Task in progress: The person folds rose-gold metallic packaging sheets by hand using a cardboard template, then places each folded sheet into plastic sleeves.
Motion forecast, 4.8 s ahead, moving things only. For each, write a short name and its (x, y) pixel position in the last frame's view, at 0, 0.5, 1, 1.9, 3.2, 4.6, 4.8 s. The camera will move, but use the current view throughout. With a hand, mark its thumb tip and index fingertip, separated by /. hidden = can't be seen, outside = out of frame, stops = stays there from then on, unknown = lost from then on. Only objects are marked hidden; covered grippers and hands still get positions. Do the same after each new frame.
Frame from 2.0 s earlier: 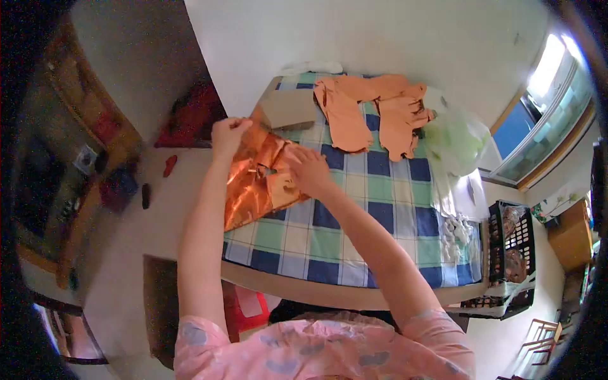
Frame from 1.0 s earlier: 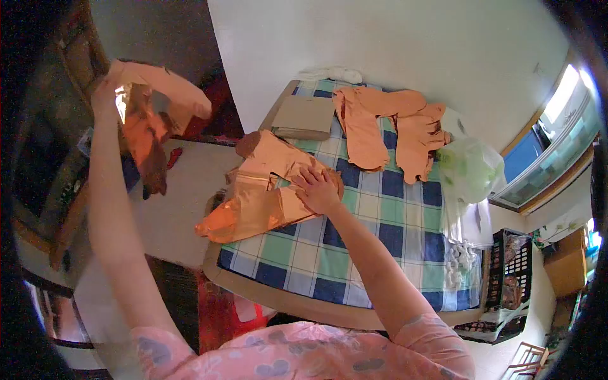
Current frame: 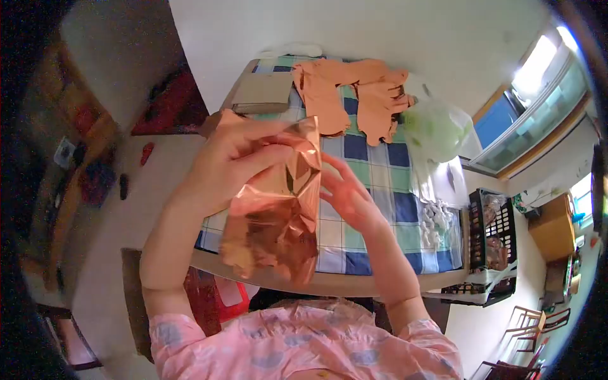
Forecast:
rose-gold foil sheet, A-shaped: (275, 195) (344, 173) (356, 152) (322, 186) (339, 185) (306, 187) (306, 187)
rose-gold foil sheet with tabs: (376, 106) (376, 106) (376, 106) (376, 106) (376, 106) (388, 97) (376, 138)
left hand: (287, 150)/(298, 135) (300, 179)/(302, 166) (266, 139)/(284, 122) (279, 195)/(272, 188) (324, 196)/(317, 173) (368, 144)/(369, 132) (332, 179)/(331, 168)
right hand: (349, 192)/(320, 151) (384, 197)/(376, 171) (454, 168)/(456, 169) (377, 187)/(388, 177) (376, 182)/(382, 170) (421, 117)/(421, 111) (390, 186)/(388, 178)

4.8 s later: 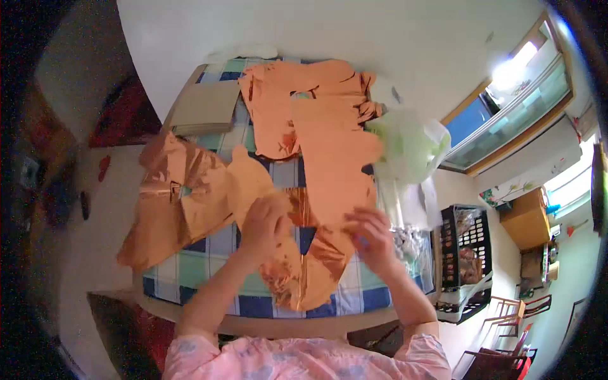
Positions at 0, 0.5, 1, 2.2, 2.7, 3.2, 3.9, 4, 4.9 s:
rose-gold foil sheet with tabs: (334, 171) (315, 212) (309, 220) (302, 227) (302, 237) stops
rose-gold foil sheet with red valve dot: (272, 109) (272, 109) (272, 109) (272, 109) (269, 105) (268, 108) (273, 99) (273, 99) (303, 51)
left hand: (282, 220)/(280, 207) (276, 278)/(275, 262) (292, 286)/(299, 270) (278, 203)/(281, 186) (266, 139)/(268, 135) (270, 155)/(270, 151) (271, 142)/(270, 138) (272, 138)/(271, 136) (268, 102)/(253, 69)
right hand: (351, 235)/(348, 227) (311, 262)/(314, 239) (337, 242)/(343, 225) (327, 192)/(326, 174) (281, 146)/(279, 140) (298, 115)/(293, 106) (289, 133)/(283, 129) (289, 134)/(283, 129) (359, 30)/(351, 25)

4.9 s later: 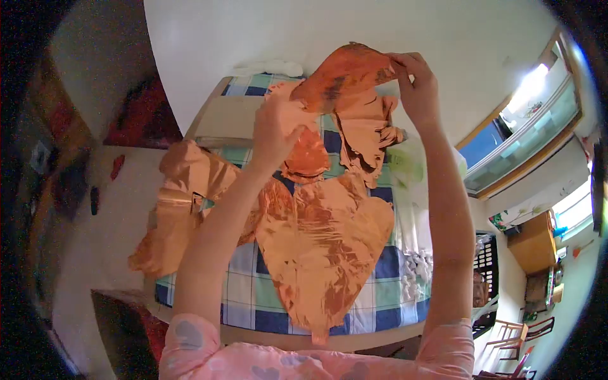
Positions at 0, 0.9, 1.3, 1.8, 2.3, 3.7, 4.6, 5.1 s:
rose-gold foil sheet with red valve dot: (340, 78) (350, 173) (353, 248) (333, 244) (330, 253) (327, 253) (329, 254) (330, 257)
left hand: (302, 125)/(291, 91) (395, 164)/(378, 168) (353, 335)/(367, 317) (311, 308)/(322, 298) (295, 287)/(305, 273) (297, 280)/(296, 259) (300, 289)/(299, 269) (294, 282)/(294, 275)
right hand: (396, 63)/(389, 57) (371, 251)/(366, 230) (388, 189)/(387, 181) (363, 256)/(363, 243) (362, 256)/(362, 245) (362, 224)/(364, 213) (355, 278)/(358, 268) (360, 283)/(363, 279)

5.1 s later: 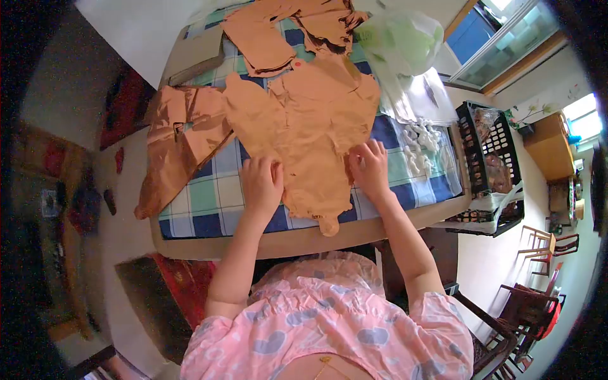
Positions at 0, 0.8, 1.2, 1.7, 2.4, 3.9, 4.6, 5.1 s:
left hand: (278, 165)/(275, 158) (291, 195)/(289, 185) (307, 171)/(306, 154) (323, 165)/(319, 141) (326, 165)/(320, 142) (312, 170)/(313, 152) (319, 150)/(322, 130) (319, 151)/(323, 130)
right hand: (352, 156)/(354, 151) (347, 192)/(351, 191) (351, 171)/(355, 166) (362, 129)/(371, 128) (343, 156)/(340, 136) (334, 157)/(327, 137) (364, 104)/(368, 98) (343, 57)/(341, 63)

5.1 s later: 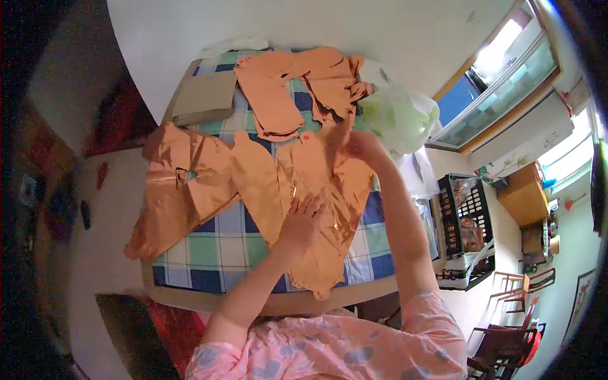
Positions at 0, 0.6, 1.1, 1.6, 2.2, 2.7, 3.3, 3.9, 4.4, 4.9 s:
left hand: (318, 222)/(323, 203) (319, 220)/(323, 202) (321, 215)/(320, 192) (313, 197)/(310, 177) (313, 195)/(310, 180) (320, 165)/(317, 150) (320, 175)/(317, 157) (317, 175)/(313, 162) (320, 155)/(317, 139) (317, 184)/(313, 165)
right hand: (350, 135)/(347, 140) (329, 199)/(325, 181) (328, 193)/(334, 174) (328, 192)/(335, 174) (326, 196)/(328, 178) (328, 196)/(329, 178) (344, 150)/(353, 137) (327, 184)/(323, 164) stops

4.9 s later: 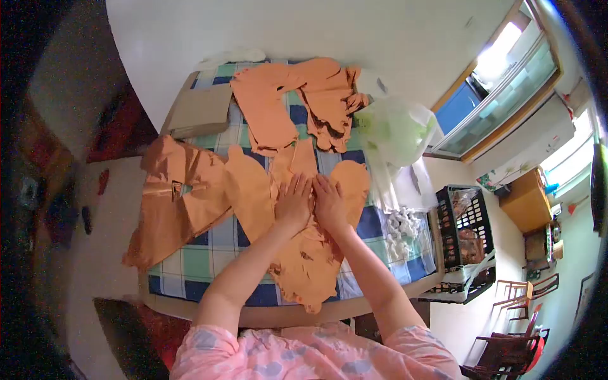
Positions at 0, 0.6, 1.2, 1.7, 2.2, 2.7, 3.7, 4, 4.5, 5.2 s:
rose-gold foil sheet, A-shaped: (254, 199) (296, 238) (300, 243) (300, 243) (295, 241) (299, 241) (299, 258) (300, 255) (288, 243) (291, 246)
rose-gold foil sheet with red valve dot: (308, 226) (302, 268) stops
left hand: (310, 199)/(307, 180) (310, 199)/(308, 180) (312, 198)/(309, 179) (311, 198)/(308, 180) (310, 195)/(300, 174) (304, 191)/(295, 178) (308, 218)/(313, 200) (308, 216)/(315, 199) (252, 210)/(245, 199) (279, 234)/(274, 219)
right hand: (317, 197)/(315, 180) (352, 215)/(364, 203) (354, 200)/(362, 187) (330, 227)/(334, 217) (331, 207)/(328, 192) (320, 218)/(318, 198) (346, 291)/(331, 287) (353, 278)/(340, 272) (309, 231)/(309, 215) (312, 231)/(308, 214)

